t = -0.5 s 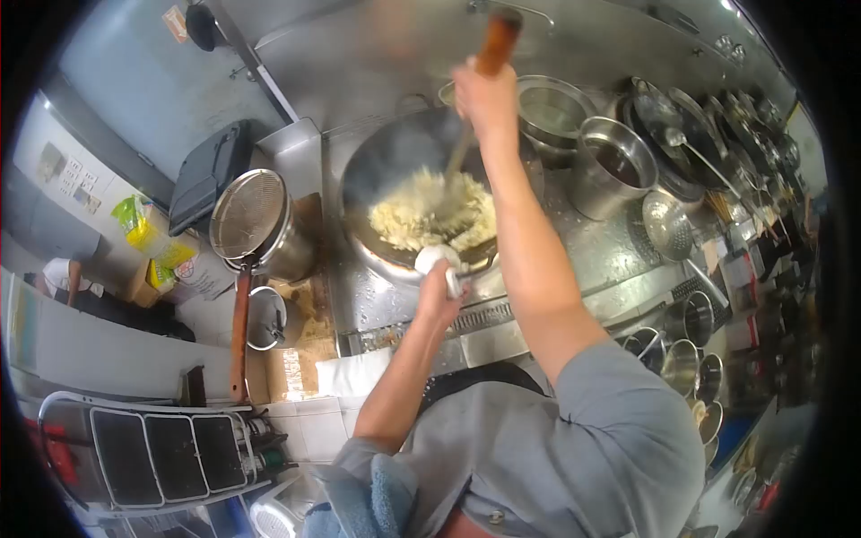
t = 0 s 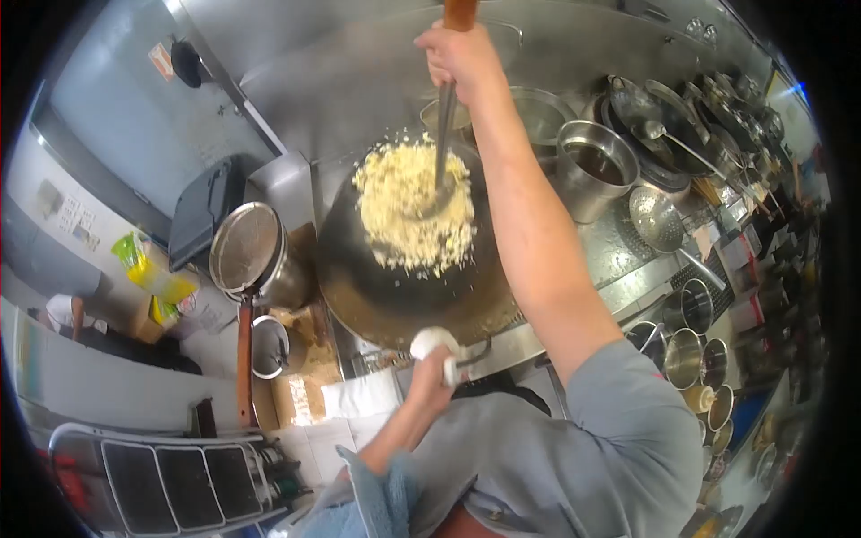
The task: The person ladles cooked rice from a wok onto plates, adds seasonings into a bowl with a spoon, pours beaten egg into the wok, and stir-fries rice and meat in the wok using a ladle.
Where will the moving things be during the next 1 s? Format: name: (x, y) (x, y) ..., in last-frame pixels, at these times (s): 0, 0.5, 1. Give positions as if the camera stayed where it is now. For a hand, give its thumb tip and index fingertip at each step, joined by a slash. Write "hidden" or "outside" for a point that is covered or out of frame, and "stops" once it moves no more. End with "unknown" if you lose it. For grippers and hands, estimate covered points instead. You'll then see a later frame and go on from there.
large black wok: (420, 252) (410, 220) (422, 219)
metal ladle with wooden handle: (447, 105) (457, 184) (442, 150)
white folded cloth: (435, 346) (406, 285) (422, 295)
left hand: (447, 340)/(445, 328) (414, 280)/(423, 279) (428, 295)/(433, 290)
right hand: (422, 45)/(440, 52) (435, 117)/(453, 137) (435, 100)/(447, 114)

